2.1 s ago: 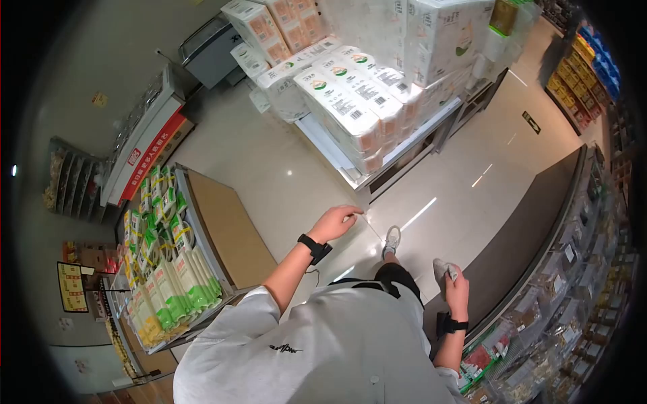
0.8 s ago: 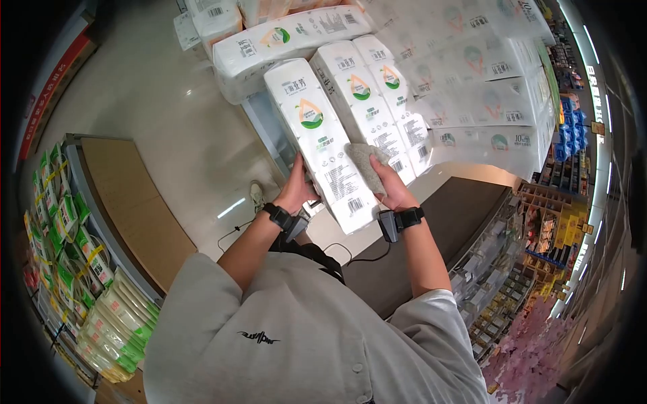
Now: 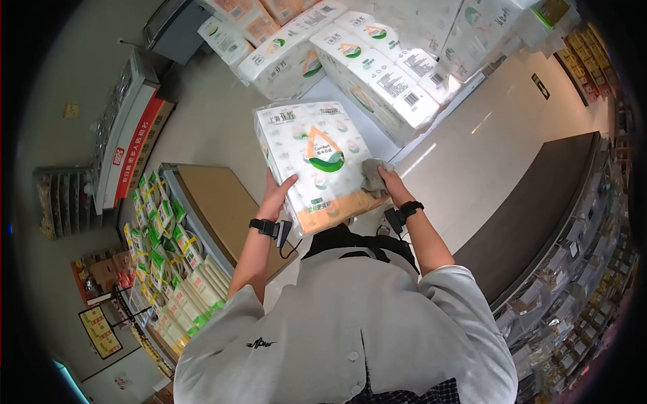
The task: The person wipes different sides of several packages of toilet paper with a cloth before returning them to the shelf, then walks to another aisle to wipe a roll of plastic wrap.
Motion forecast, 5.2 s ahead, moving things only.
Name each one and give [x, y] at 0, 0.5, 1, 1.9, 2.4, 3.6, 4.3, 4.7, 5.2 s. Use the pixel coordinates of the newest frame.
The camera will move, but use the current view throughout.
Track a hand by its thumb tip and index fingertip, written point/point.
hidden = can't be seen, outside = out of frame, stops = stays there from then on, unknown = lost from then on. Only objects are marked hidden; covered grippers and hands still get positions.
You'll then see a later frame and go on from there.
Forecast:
gray cleaning cloth: [374, 177] [374, 190] [392, 225] [429, 205] [285, 125] [298, 122] [394, 117] [410, 130] [354, 152]
white and orange toilet paper package: [319, 165] [311, 173] [317, 150] [370, 131] [358, 108] [357, 106] [361, 113] [358, 110] [324, 68]
left hand: [293, 174]/[279, 163] [271, 198]/[264, 176] [238, 190]/[250, 154] [284, 140]/[302, 141] [266, 124]/[291, 124] [261, 118]/[282, 109] [264, 117]/[283, 121] [261, 122]/[280, 111] [201, 140]/[198, 68]
right hand: [379, 165]/[373, 164] [376, 187]/[369, 184] [393, 216]/[383, 207] [441, 207]/[432, 191] [296, 152]/[274, 116] [302, 145]/[274, 134] [399, 145]/[379, 113] [408, 152]/[411, 121] [344, 140]/[351, 129]

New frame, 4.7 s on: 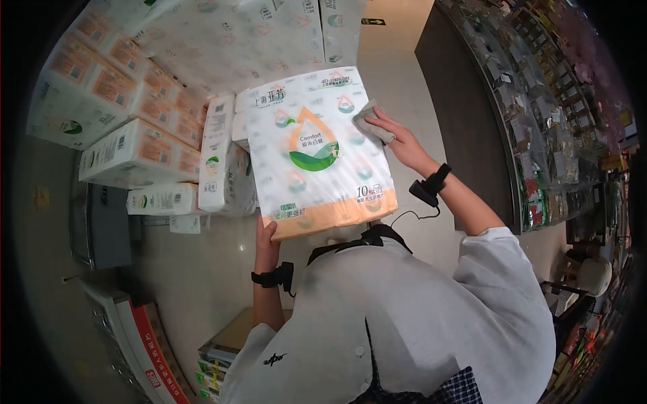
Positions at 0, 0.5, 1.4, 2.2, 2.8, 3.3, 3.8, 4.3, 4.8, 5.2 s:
gray cleaning cloth: [372, 123] [352, 175] [396, 45] [289, 112] [280, 148] [319, 46] [347, 39] [376, 41] [400, 45] [416, 48]
white and orange toilet paper package: [319, 151] [279, 139] [276, 157] [283, 156] [286, 154] [289, 163] [297, 166] [312, 172] [335, 166] [362, 161]
left hand: [271, 221]/[271, 204] [274, 253]/[209, 199] [289, 241]/[211, 217] [294, 238]/[225, 217] [302, 241]/[233, 220] [307, 245]/[239, 223] [311, 245]/[242, 229] [330, 247]/[265, 233] [272, 262]/[222, 209] [291, 206]/[311, 197]
right hand: [384, 136]/[367, 117] [337, 175]/[333, 164] [400, 54]/[389, 35] [325, 116]/[282, 116] [305, 165]/[279, 162] [324, 84]/[310, 44] [330, 53]/[346, 20] [293, 50]/[336, 39] [319, 52]/[353, 50] [400, 64]/[416, 46]

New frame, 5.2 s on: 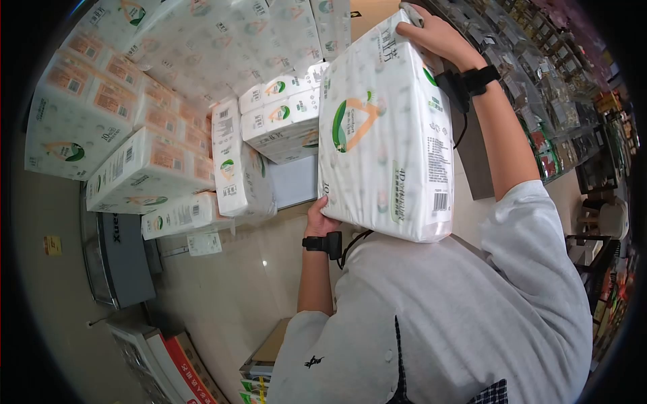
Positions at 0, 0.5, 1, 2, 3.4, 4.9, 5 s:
gray cleaning cloth: [412, 14] [430, 63] [421, 78] [312, 201] [391, 60] [422, 82] [412, 91]
white and orange toilet paper package: [384, 129] [370, 136] [347, 142] [336, 163] [353, 127] [382, 133] [376, 137]
left hand: [319, 194]/[336, 182] [296, 198]/[297, 182] [299, 202]/[308, 187] [281, 202]/[287, 187] [304, 200]/[298, 198] [334, 173]/[333, 183] [330, 175]/[331, 185]
right hand: [403, 29]/[410, 13] [427, 71]/[424, 67] [416, 78]/[411, 76] [349, 214]/[312, 220] [394, 61]/[381, 64] [426, 85]/[415, 72] [417, 99]/[405, 84]

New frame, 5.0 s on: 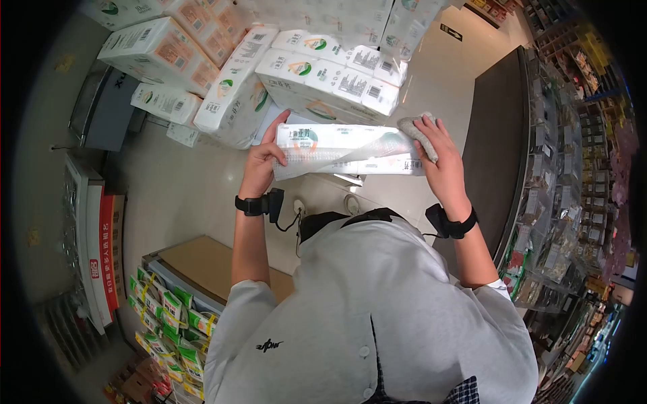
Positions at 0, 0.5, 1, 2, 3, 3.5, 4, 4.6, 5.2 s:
gray cleaning cloth: [420, 134] [273, 127] [376, 120] [369, 163] [295, 128] [360, 129] [375, 141] [363, 137] [300, 127]
white and orange toilet paper package: [350, 149] [308, 135] [334, 138] [296, 137] [245, 148] [248, 120] [287, 120] [263, 121] [247, 123]
left hand: [287, 153]/[280, 163] [291, 161]/[271, 105] [311, 161]/[307, 119] [273, 141]/[263, 91] [254, 163]/[247, 130] [222, 134]/[210, 96] [252, 124]/[244, 100] [244, 128]/[242, 114] [242, 131]/[241, 127]
right hand: [418, 145]/[418, 123] [283, 149]/[261, 116] [376, 125]/[381, 107] [360, 176]/[359, 150] [285, 167]/[283, 102] [335, 160]/[362, 107] [366, 162]/[373, 122] [363, 152]/[364, 119] [303, 148]/[286, 115]

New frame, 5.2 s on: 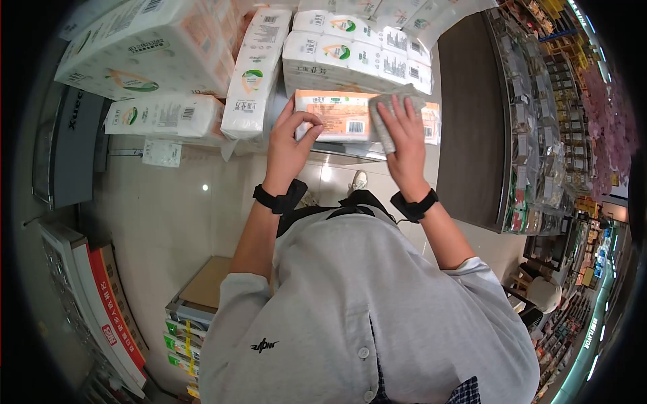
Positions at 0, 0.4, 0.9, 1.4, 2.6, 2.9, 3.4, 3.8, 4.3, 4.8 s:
gray cleaning cloth: [394, 117] [377, 108] [423, 110] [404, 119] [438, 120] [453, 106] [321, 92] [342, 99] [397, 148] [341, 149]
white and orange toilet paper package: [366, 118] [369, 110] [373, 101] [389, 104] [380, 114] [382, 97] [348, 98] [358, 101] stops
left hand: [318, 128]/[316, 123] [316, 121]/[304, 104] [326, 111]/[316, 82] [337, 121]/[323, 78] [313, 139]/[296, 121] [314, 133]/[316, 118] [314, 113]/[344, 118] [318, 106]/[345, 110] [379, 139]/[373, 131] [330, 150]/[320, 141]
right hand: [394, 138]/[381, 106] [386, 128]/[366, 104] [423, 127]/[414, 102] [412, 144]/[398, 129] [429, 141]/[436, 97] [444, 128]/[444, 73] [324, 109]/[317, 70] [358, 103]/[337, 70] [400, 135]/[379, 137] [352, 145]/[327, 129]

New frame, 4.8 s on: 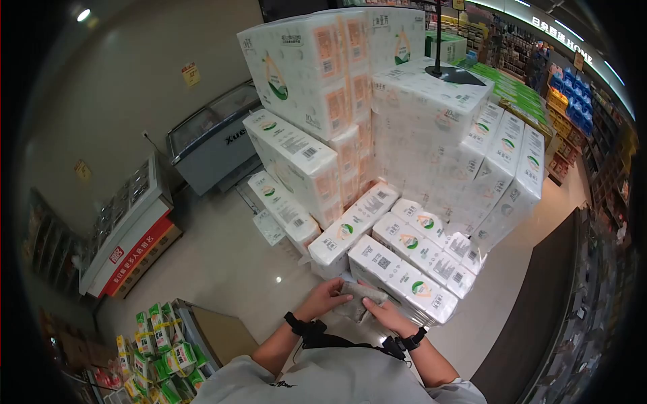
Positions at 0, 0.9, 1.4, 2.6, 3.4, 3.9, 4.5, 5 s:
gray cleaning cloth: [358, 300] [310, 193] [308, 210] [293, 158] [309, 177] [329, 220] [336, 224] [273, 171]
white and orange toilet paper package: [293, 162] [300, 159] [287, 169] [278, 161] [284, 162] [302, 172] [288, 150] [280, 143]
left hand: [351, 297]/[350, 289] [247, 124]/[263, 124] [229, 134]/[247, 132] [240, 147]/[253, 119] [237, 144]/[254, 120] [257, 154]/[286, 127] [232, 134]/[244, 110] [238, 146]/[245, 134]
right hand: [363, 300]/[359, 284] [310, 189]/[333, 178] [308, 209]/[325, 202] [290, 164]/[299, 148] [304, 175]/[318, 167] [326, 218]/[334, 210] [332, 221]/[342, 213] [274, 159]/[289, 154]

